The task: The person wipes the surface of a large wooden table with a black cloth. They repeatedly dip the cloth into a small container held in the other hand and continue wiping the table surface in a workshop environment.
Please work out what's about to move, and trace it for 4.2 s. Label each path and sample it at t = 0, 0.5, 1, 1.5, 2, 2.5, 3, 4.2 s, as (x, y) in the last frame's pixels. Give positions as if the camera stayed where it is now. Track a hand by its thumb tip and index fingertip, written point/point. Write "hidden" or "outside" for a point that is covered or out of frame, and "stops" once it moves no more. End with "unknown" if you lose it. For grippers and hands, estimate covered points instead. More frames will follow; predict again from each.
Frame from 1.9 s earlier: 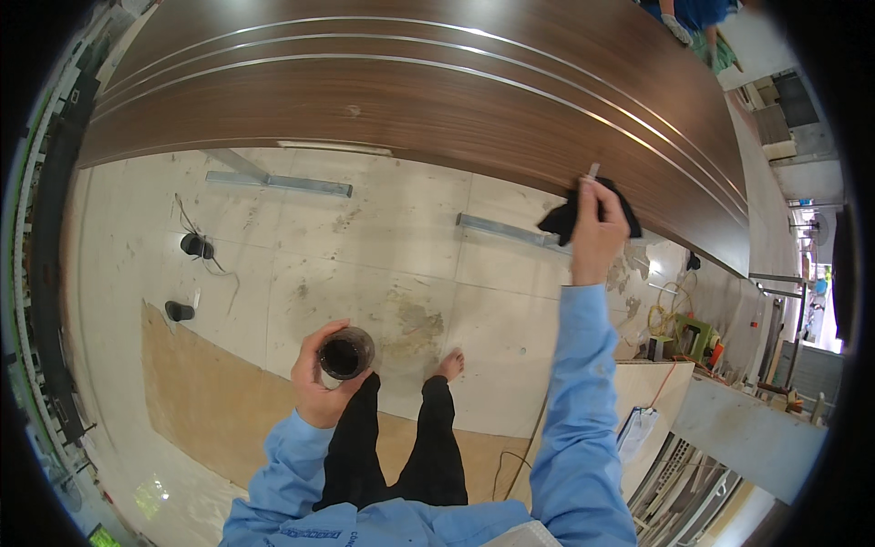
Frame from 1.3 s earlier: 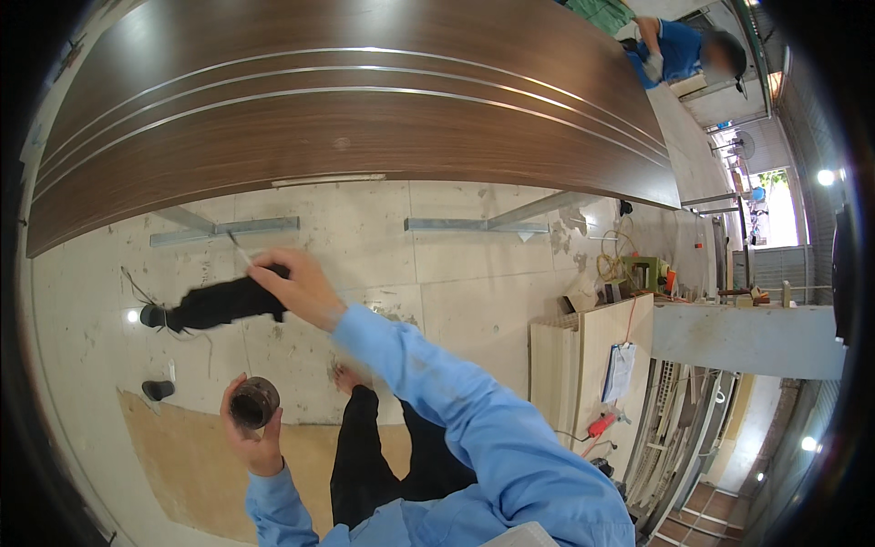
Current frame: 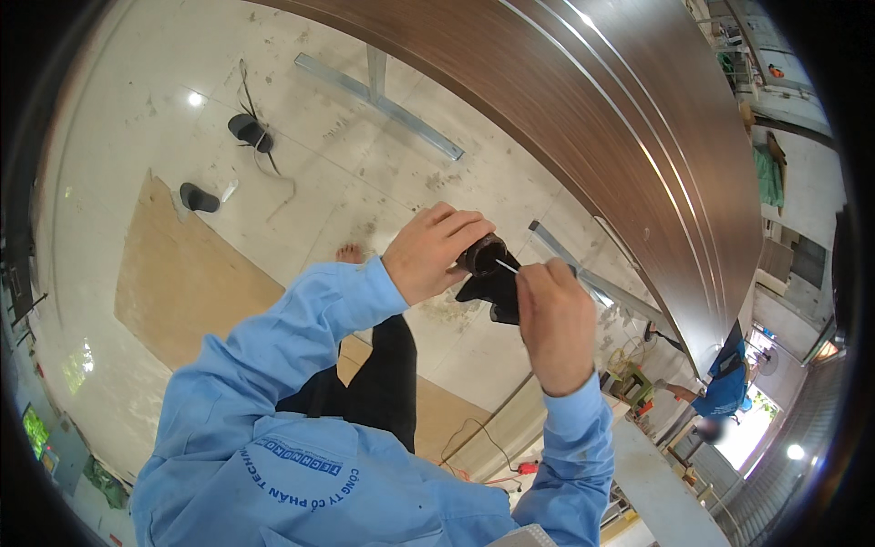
small clear cup of dark stain: (481, 254) (494, 276) (488, 282) (455, 307) (451, 314) (447, 311) (433, 304) (387, 286)
black cloth: (495, 287) (536, 329) (532, 348) (600, 287) (579, 281) (562, 269) (567, 275) (553, 260)
thin white touch-up brush: (507, 267) (536, 303) (541, 326) (624, 277) (610, 255) (600, 248) (612, 262) (603, 245)
left hand: (460, 272)/(494, 229) (478, 291)/(507, 252) (483, 303)/(501, 263) (453, 334)/(467, 282) (447, 339)/(465, 289) (445, 335)/(462, 286) (434, 329)/(448, 278) (393, 313)/(398, 258)
right hand: (525, 288)/(527, 283) (550, 321)/(554, 319) (555, 343)/(558, 340) (616, 288)/(613, 283) (606, 271)/(605, 267) (596, 259)/(595, 256) (600, 265)/(597, 261) (589, 249)/(586, 245)

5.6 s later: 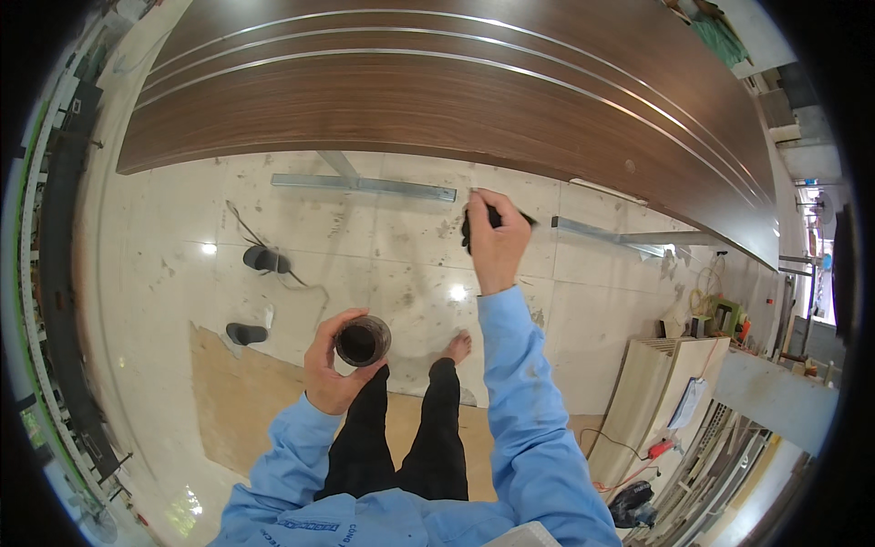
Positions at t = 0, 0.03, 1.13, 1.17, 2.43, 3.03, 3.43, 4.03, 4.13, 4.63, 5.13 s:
small clear cup of dark stain: (362, 341) (360, 341) (321, 336) (321, 336) (394, 324) (452, 318) (456, 319) (348, 336) (323, 339) (242, 328) (242, 265)
black cloth: (479, 223) (476, 226) (406, 224) (405, 223) (549, 246) (617, 251) (687, 239) (548, 188) (471, 175) (228, 257) (404, 281)
thin white touch-up brush: (473, 181) (466, 179) (457, 162) (457, 161) (593, 197) (661, 228) (731, 220) (575, 154) (482, 134) (252, 201) (374, 236)
left hand: (381, 361)/(358, 313) (380, 362)/(355, 313) (342, 357)/(312, 308) (341, 357)/(311, 308) (414, 349)/(392, 292) (469, 340)/(451, 288) (471, 341)/(458, 290) (372, 356)/(345, 307) (347, 358)/(318, 310) (262, 343)/(234, 305) (258, 281)/(240, 238)
right hand: (475, 200)/(475, 198) (476, 200)/(477, 197) (440, 180)/(440, 178) (438, 180)/(438, 178) (593, 212)/(588, 210) (662, 238)/(656, 236) (718, 225)/(714, 222) (569, 169)/(571, 164) (480, 154)/(480, 149) (267, 217)/(270, 211) (382, 254)/(383, 254)

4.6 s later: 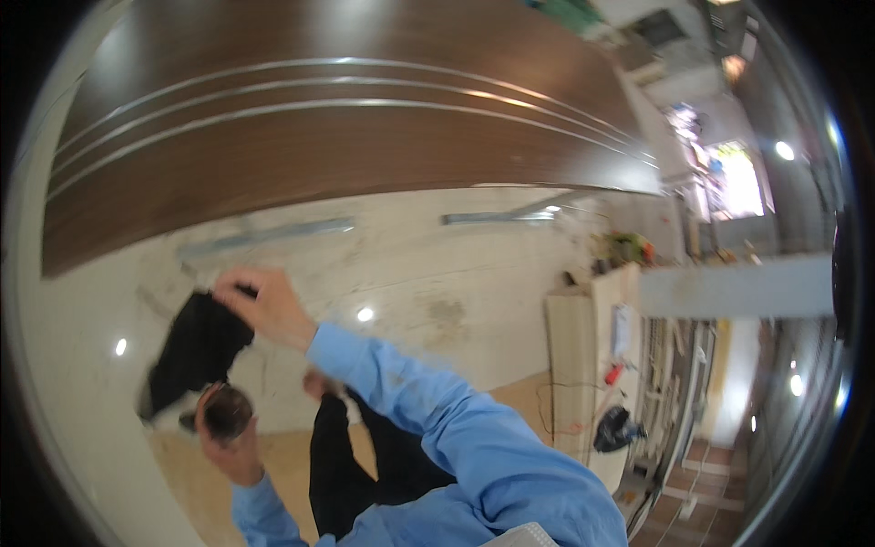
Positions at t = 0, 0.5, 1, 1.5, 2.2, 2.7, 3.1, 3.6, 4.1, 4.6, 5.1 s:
small clear cup of dark stain: (227, 413) (209, 350) (192, 385) (178, 431) (141, 430) (178, 456) (128, 428) (126, 419) (121, 418) (111, 421) (122, 402)
black cloth: (195, 346) (362, 315) (212, 349) (199, 369) (176, 382) (121, 396) (245, 430) (195, 484) (155, 528) (104, 472) (127, 464)
thin white touch-up brush: (202, 283) (324, 285) (175, 295) (181, 307) (201, 345) (138, 319) (149, 331) (114, 451) (91, 456) (86, 448) (106, 444)
left hand: (252, 420)/(210, 393) (230, 361)/(197, 323) (212, 416)/(197, 357) (202, 469)/(181, 407) (175, 466)/(127, 400) (208, 494)/(175, 430) (167, 466)/(104, 388) (154, 438)/(96, 394) (151, 442)/(96, 392) (140, 442)/(86, 398) (149, 422)/(96, 378)
right hand: (223, 295)/(222, 289) (337, 298)/(335, 298) (196, 310)/(201, 312) (189, 342)/(178, 339) (206, 385)/(199, 387) (151, 358)/(152, 362) (190, 384)/(192, 369) (135, 460)/(124, 460) (97, 464)/(94, 471) (85, 450)/(80, 448) (116, 452)/(115, 449)

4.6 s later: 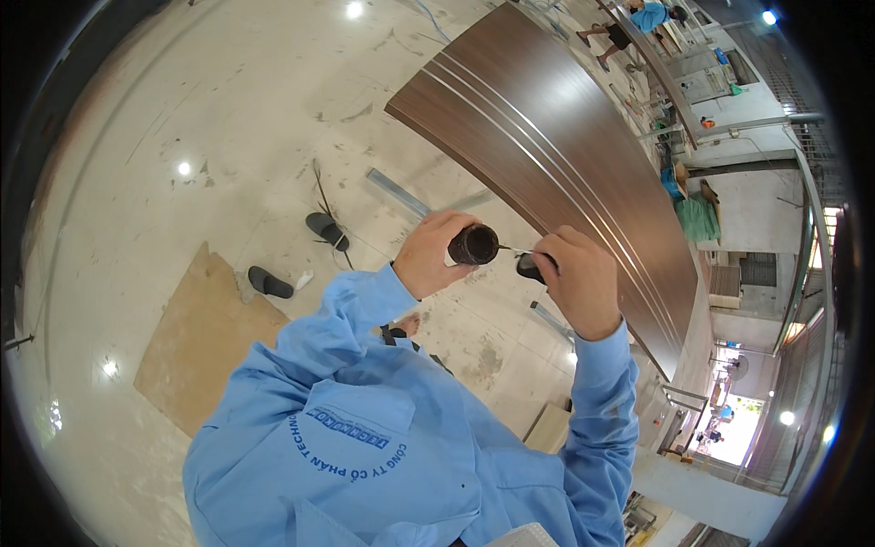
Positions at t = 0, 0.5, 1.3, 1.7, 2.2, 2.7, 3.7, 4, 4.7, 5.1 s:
small clear cup of dark stain: (473, 245) (478, 244) (470, 269) (458, 269) (448, 269) (441, 267) (423, 251) (418, 247) (391, 235) (371, 221)
black cloth: (532, 267) (523, 273) (532, 294) (527, 280) (507, 261) (514, 267) (483, 244) (481, 239) (434, 207) (422, 200)
thin white touch-up brush: (517, 249) (504, 256) (552, 278) (542, 263) (521, 242) (540, 255) (499, 222) (506, 223) (452, 180) (441, 172)
left hand: (472, 268)/(479, 224) (475, 265)/(484, 223) (469, 288)/(477, 255) (454, 288)/(466, 256) (446, 287)/(459, 255) (439, 286)/(450, 252) (423, 273)/(432, 235) (418, 267)/(427, 230) (395, 257)/(398, 216) (374, 239)/(380, 202)
right hand: (535, 253)/(538, 251) (525, 265)/(530, 265) (547, 284)/(545, 285) (540, 269)/(540, 270) (523, 255)/(524, 254) (530, 259)/(530, 259) (495, 231)/(495, 229) (497, 230)/(497, 229) (454, 197)/(453, 195) (445, 189)/(444, 190)

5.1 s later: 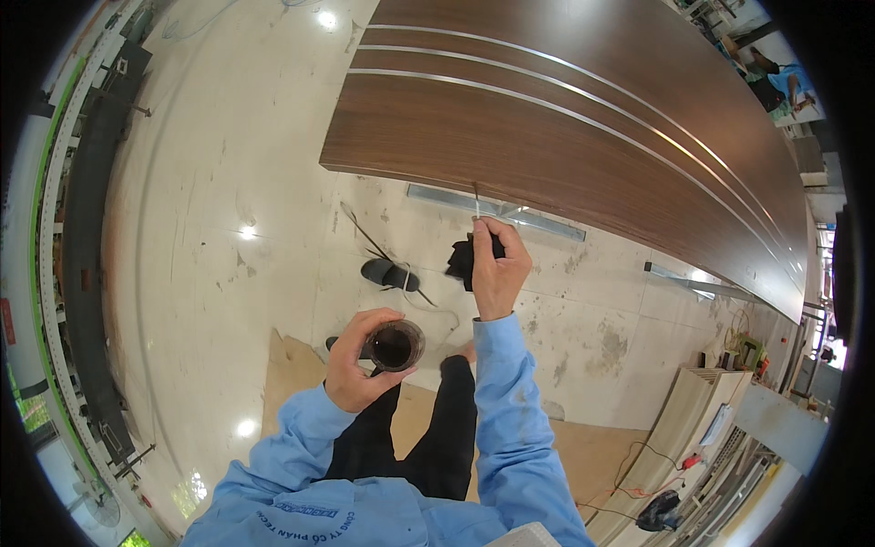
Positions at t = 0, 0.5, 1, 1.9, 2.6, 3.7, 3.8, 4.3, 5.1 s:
small clear cup of dark stain: (395, 346) (385, 345) (350, 334) (295, 316) (279, 317) (283, 315) (284, 316) (301, 318) (328, 323)
black cloth: (465, 260) (476, 260) (479, 252) (379, 246) (362, 239) (385, 240) (417, 242) (430, 250) (469, 258)
thin white touch-up brush: (477, 204) (509, 221) (499, 216) (387, 199) (366, 193) (415, 198) (458, 204) (454, 208) (490, 212)
right hand: (493, 230)/(493, 228) (506, 236)/(506, 233) (483, 230)/(484, 228) (389, 214)/(390, 211) (370, 211)/(370, 207) (412, 215)/(413, 212) (440, 219)/(440, 216) (457, 223)/(455, 220) (499, 235)/(501, 235)

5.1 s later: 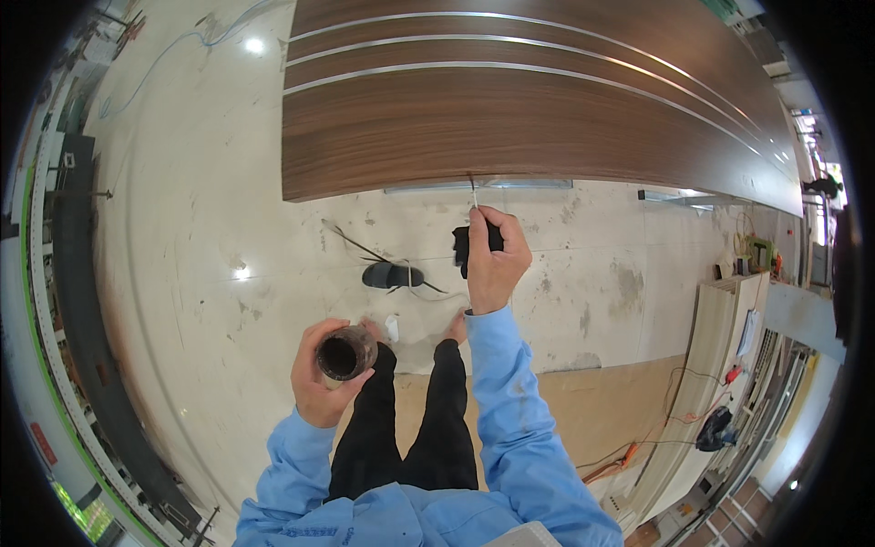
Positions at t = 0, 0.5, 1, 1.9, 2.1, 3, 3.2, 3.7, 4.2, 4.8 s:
small clear cup of dark stain: (344, 356) (357, 350) (390, 340) (457, 318) (477, 321) (349, 351) (310, 357) (291, 360) stops
black cloth: (466, 246) (510, 235) (599, 228) (678, 233) (664, 236) (455, 249) (380, 257) (381, 248) stops
thin white touch-up brush: (474, 193) (539, 193) (635, 191) (693, 200) (689, 204) (463, 194) (374, 199) (355, 195) stops
left hand: (368, 373)/(338, 324) (380, 370)/(354, 321) (414, 363)/(386, 307) (475, 345)/(455, 286) (496, 343)/(479, 288) (377, 370)/(338, 324) (336, 371)/(295, 332) (315, 373)/(276, 339) stops
right hand: (490, 213)/(492, 213) (544, 211)/(546, 209) (628, 207)/(626, 206) (691, 212)/(689, 212) (691, 213)/(690, 212) (461, 215)/(462, 215) (380, 219)/(382, 217) (369, 214)/(370, 211) stops

